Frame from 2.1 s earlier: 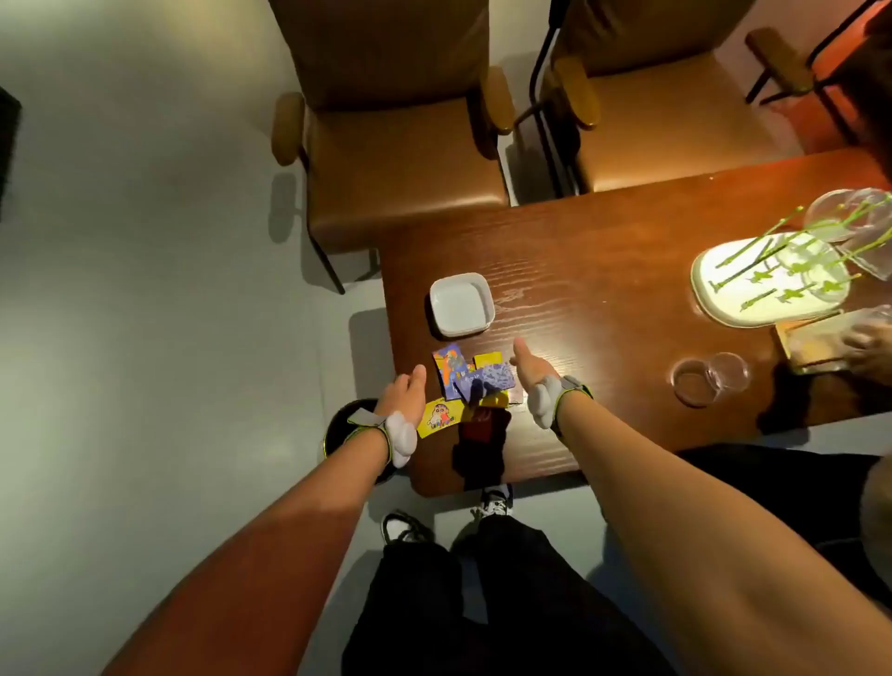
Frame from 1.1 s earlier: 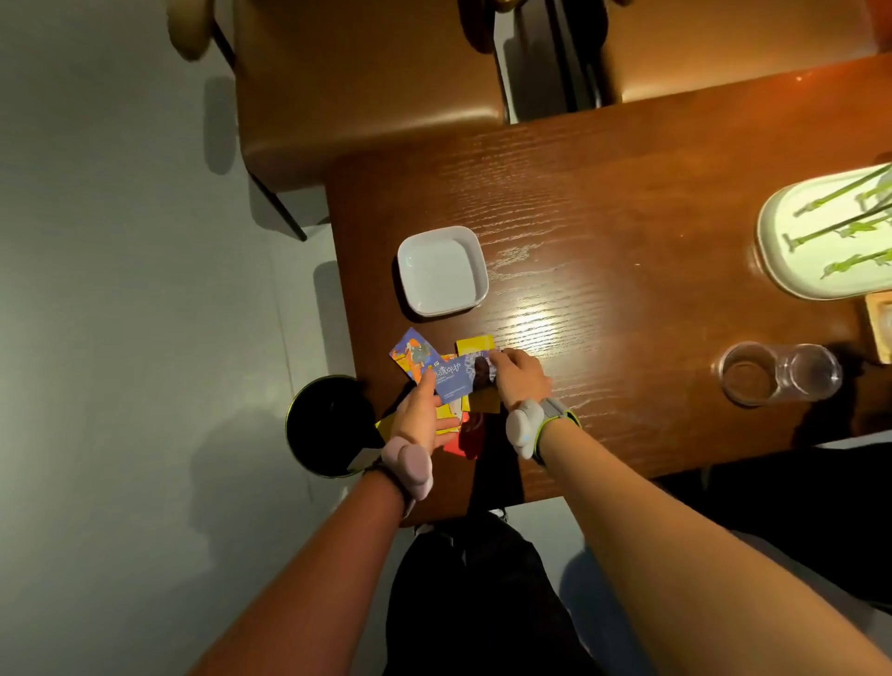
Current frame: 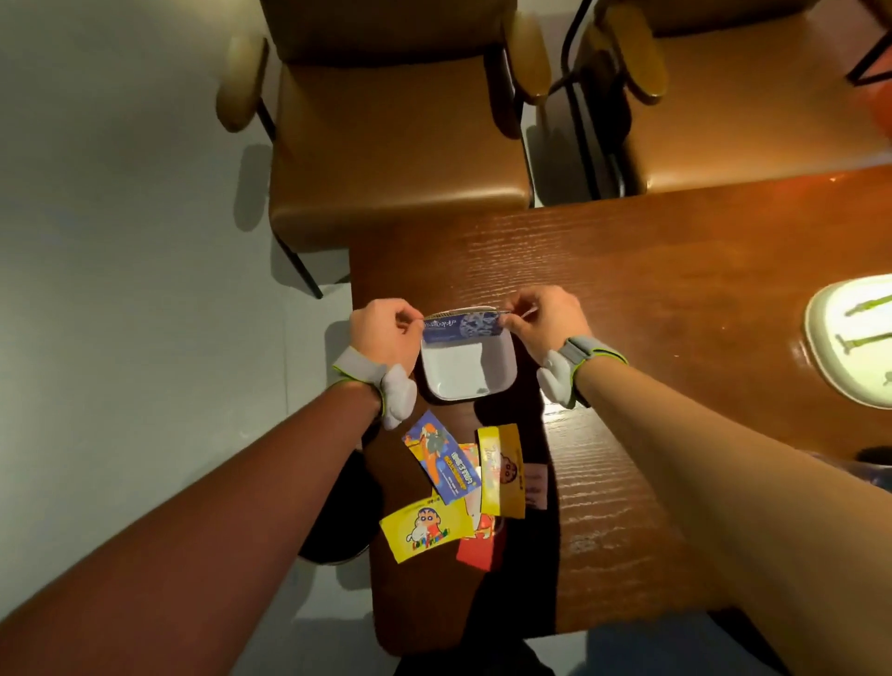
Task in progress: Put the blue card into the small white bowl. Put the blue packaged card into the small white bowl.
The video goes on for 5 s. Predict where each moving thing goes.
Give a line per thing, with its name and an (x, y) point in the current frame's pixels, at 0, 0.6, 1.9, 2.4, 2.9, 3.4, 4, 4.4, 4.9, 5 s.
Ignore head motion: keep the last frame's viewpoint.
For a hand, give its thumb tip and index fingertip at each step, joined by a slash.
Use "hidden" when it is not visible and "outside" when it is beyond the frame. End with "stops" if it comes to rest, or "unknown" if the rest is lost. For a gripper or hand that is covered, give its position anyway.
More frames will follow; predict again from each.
blue floral-patterned card: (463, 326) (460, 336) (468, 353) stops
blue card with orange figure: (442, 456) (442, 456) (442, 456) (442, 456) (447, 470) (458, 477) (482, 391) (474, 362) (471, 353) (471, 353)
left hand: (420, 320)/(422, 325) (420, 332)/(424, 330) (428, 346)/(424, 343) (409, 404)/(410, 397) (419, 431)/(405, 423) (422, 442)/(417, 448) (438, 381)/(436, 379) (428, 355)/(426, 355) (430, 348)/(428, 348) (432, 345)/(429, 346)
right hand: (503, 316)/(508, 319) (510, 321)/(492, 317) (506, 352)/(502, 326) (526, 401)/(525, 388) (490, 491)/(479, 507) (493, 490)/(496, 491) (530, 376)/(529, 378) (516, 341)/(519, 341) stops

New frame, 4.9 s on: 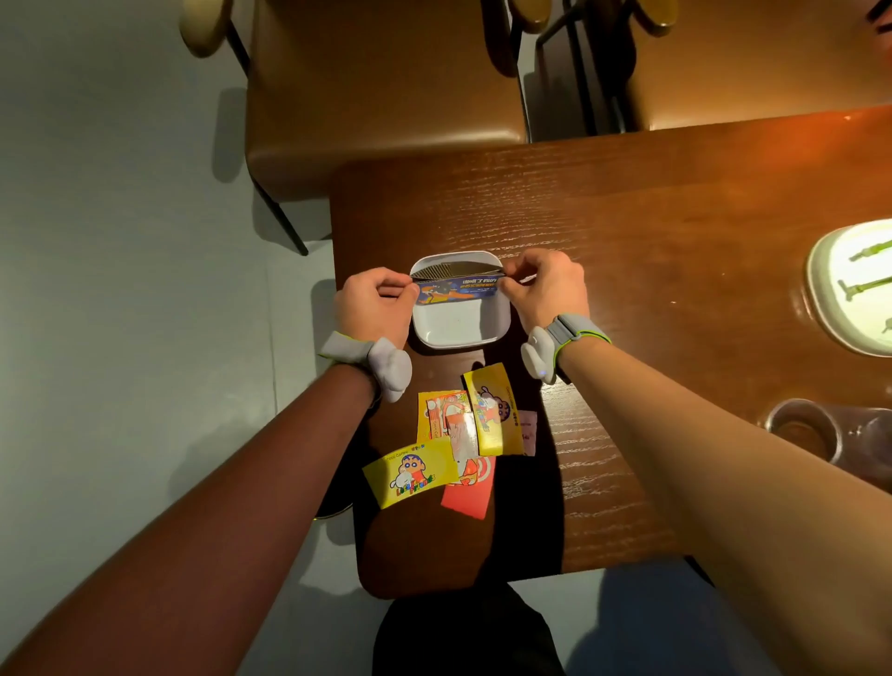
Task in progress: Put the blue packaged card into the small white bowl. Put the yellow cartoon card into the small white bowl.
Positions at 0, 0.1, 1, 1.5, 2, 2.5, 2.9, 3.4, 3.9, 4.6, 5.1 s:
yellow cartoon card: (493, 410) (493, 410) (493, 410) (493, 410) (493, 410) (493, 410) (493, 410) (502, 416) (507, 416) (499, 417) (485, 368)
left hand: (414, 285)/(412, 285) (416, 282)/(412, 283) (408, 275)/(408, 275) (412, 277)/(406, 273) (414, 281)/(407, 271) (390, 358)/(398, 356) (442, 434)/(460, 426) (478, 411)/(481, 378) (495, 400)/(485, 355) (457, 385)/(453, 360) (440, 355)/(433, 358)
right hand: (506, 281)/(507, 280) (508, 280)/(507, 279) (505, 275)/(494, 270) (495, 276)/(487, 268) (496, 297)/(504, 261) (529, 346)/(534, 342) (534, 439)/(534, 438) (497, 490)/(505, 482) (508, 470)/(497, 472) (523, 445)/(531, 446) (532, 368)/(532, 358)

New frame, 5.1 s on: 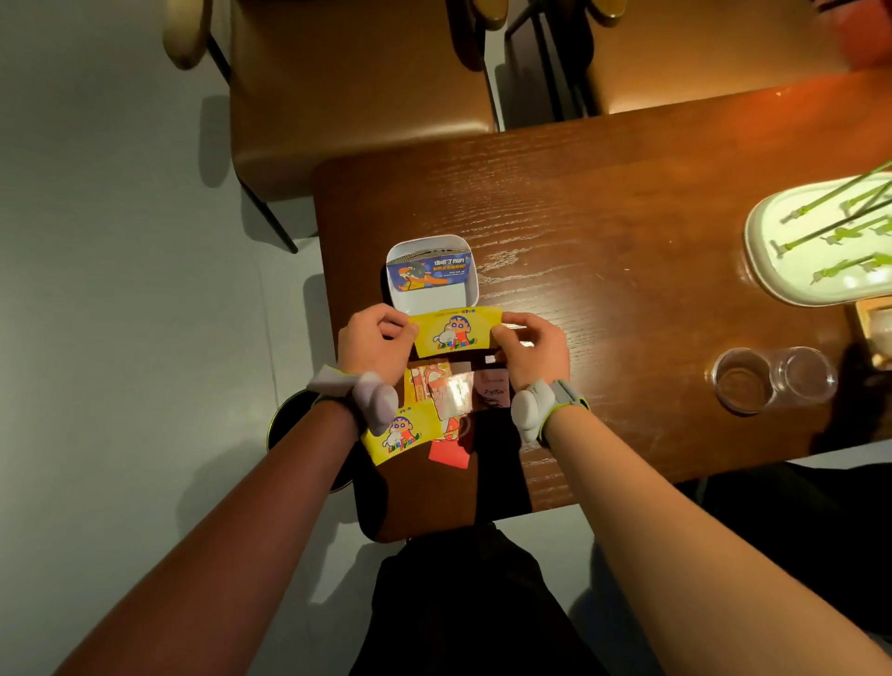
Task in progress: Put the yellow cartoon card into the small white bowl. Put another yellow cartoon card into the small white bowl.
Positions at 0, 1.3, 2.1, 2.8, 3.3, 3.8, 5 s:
yellow cartoon card: (456, 332) (429, 277) stops
yellow cartoon card: (403, 432) (403, 432) (403, 432) (403, 432) (405, 429) (399, 431) (435, 346)
left hand: (417, 324)/(411, 326) (392, 273)/(385, 273) (392, 267)/(383, 267) (374, 301)/(374, 319) (379, 404)/(387, 412) (345, 431)/(360, 440) (392, 346)/(387, 333)
right hand: (498, 331)/(497, 322) (472, 267)/(469, 255) (465, 258)/(468, 236) (471, 275)/(477, 268) (478, 394)/(467, 390) (436, 429)/(434, 417) (472, 342)/(473, 321)

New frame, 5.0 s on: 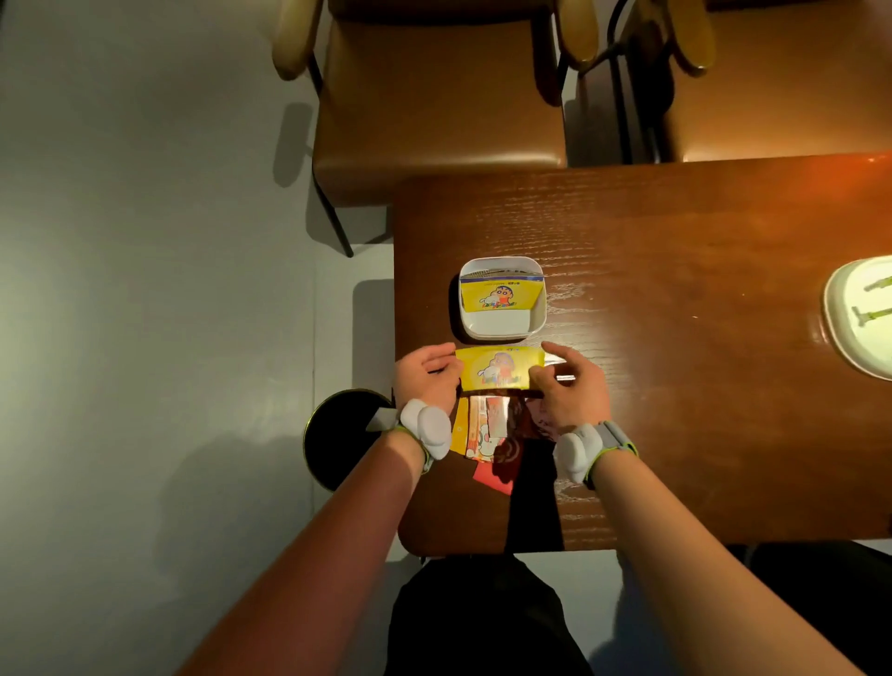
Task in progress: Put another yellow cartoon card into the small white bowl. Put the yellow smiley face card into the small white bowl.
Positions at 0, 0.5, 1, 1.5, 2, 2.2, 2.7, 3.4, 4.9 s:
yellow cartoon card: (499, 368) (514, 301) (507, 295) stops
golden-yellow smiley face card: (461, 425) (461, 425) (461, 425) (461, 425) (461, 425) (461, 425) (461, 425) (461, 425) (472, 362)
glossy pink illustrated card: (521, 417) (521, 417) (521, 417) (521, 417) (521, 417) (521, 417) (521, 417) (496, 423) hidden
left hand: (458, 362)/(454, 349) (475, 292)/(469, 291) (467, 288)/(461, 287) (466, 290)/(457, 290) (467, 284)/(456, 285) (465, 286)/(453, 290) (434, 301)/(436, 314) (439, 393)/(453, 400) (455, 341)/(451, 340)
right hand: (537, 369)/(540, 349) (557, 290)/(555, 277) (551, 297)/(542, 287) (541, 290)/(543, 278) (535, 297)/(537, 272) (527, 303)/(533, 272) (526, 319)/(548, 300) (505, 383)/(505, 387) (515, 355)/(512, 343)

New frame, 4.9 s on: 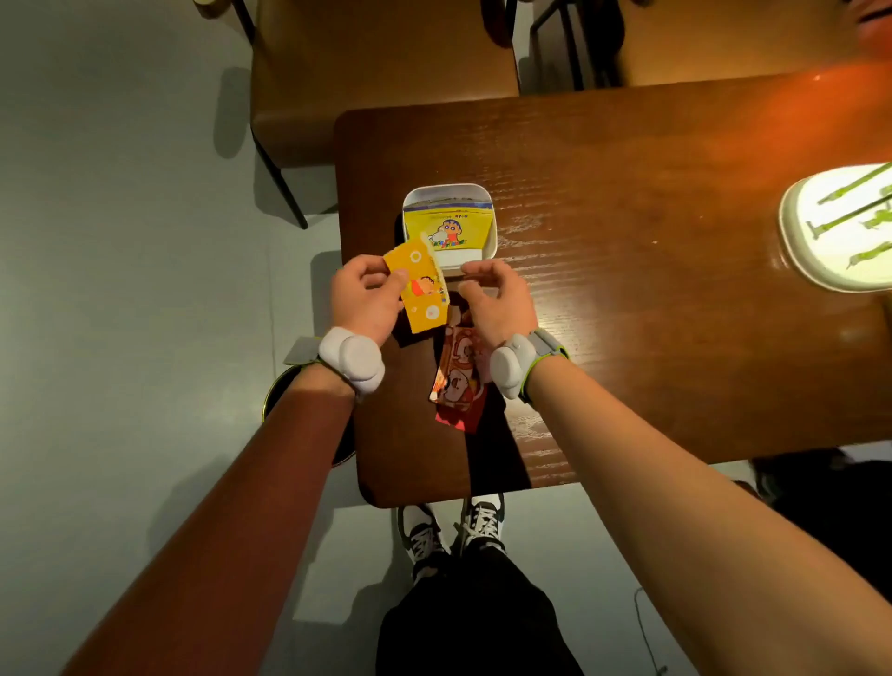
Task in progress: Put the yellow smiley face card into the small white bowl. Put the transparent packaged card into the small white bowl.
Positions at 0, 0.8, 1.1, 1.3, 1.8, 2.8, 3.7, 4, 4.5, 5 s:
golden-yellow smiley face card: (418, 284) (447, 218) (449, 225) (448, 227) (444, 225) (441, 231) (452, 217) stops
glossy pink illustrated card: hidden (515, 358) (515, 358) (515, 358) (515, 358) (515, 358) (518, 359) (516, 359) (497, 359) (465, 292)
left hand: (401, 271)/(397, 271) (403, 217)/(399, 215) (407, 220)/(402, 229) (408, 223)/(406, 230) (411, 231)/(397, 225) (406, 231)/(393, 231) (469, 348)/(482, 360) (471, 350)/(475, 378) (464, 364)/(457, 350) (425, 298)/(419, 286)
right hand: (467, 283)/(464, 272) (486, 211)/(490, 198) (494, 215)/(499, 213) (491, 221)/(499, 221) (488, 221)/(491, 216) (497, 223)/(506, 219) (572, 342)/(576, 332) (570, 350)/(567, 339) (532, 364)/(537, 350) (504, 290)/(508, 270)

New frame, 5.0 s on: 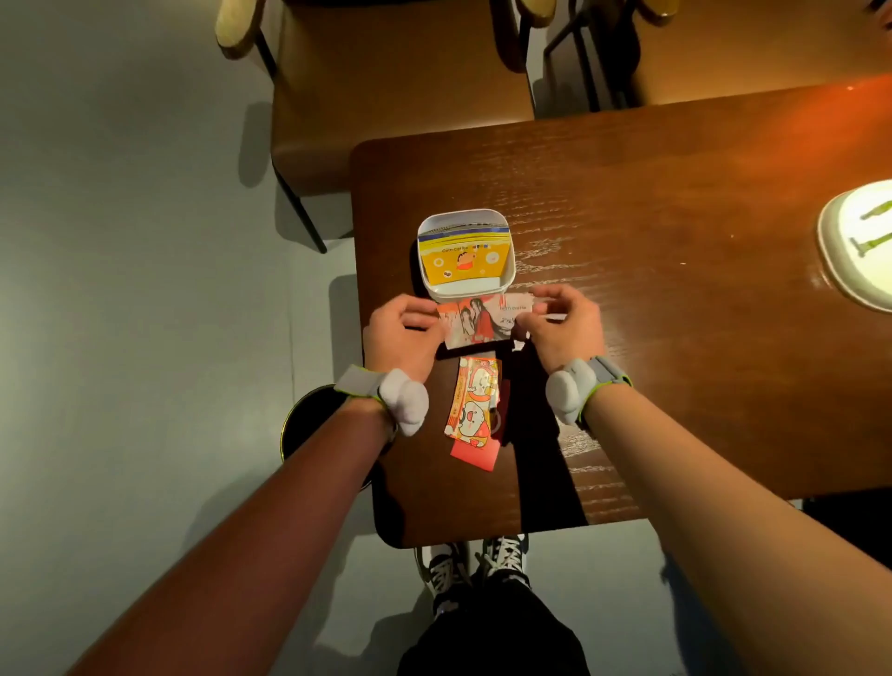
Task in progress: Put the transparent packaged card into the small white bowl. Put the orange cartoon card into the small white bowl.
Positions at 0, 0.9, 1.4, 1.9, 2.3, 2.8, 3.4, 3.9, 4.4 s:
glossy pink illustrated card: (485, 319) (468, 259) stops
orange cartoon card: (474, 399) (474, 399) (474, 399) (474, 399) (474, 399) (474, 399) (487, 391) (462, 359) (470, 343)
left hand: (443, 326)/(438, 314) (429, 258)/(421, 254) (437, 258)/(420, 260) (440, 263)/(415, 273) (425, 345)/(421, 351) (460, 404)/(457, 396) (467, 390)/(459, 380) (445, 367)/(442, 364) (442, 345)/(432, 345)
right hand: (526, 317)/(529, 296) (508, 247)/(514, 244) (506, 258)/(518, 239) (502, 256)/(524, 242) (536, 307)/(538, 307) (524, 403)/(511, 418) (504, 389)/(498, 381) (507, 352)/(509, 349) (507, 338)/(524, 342)

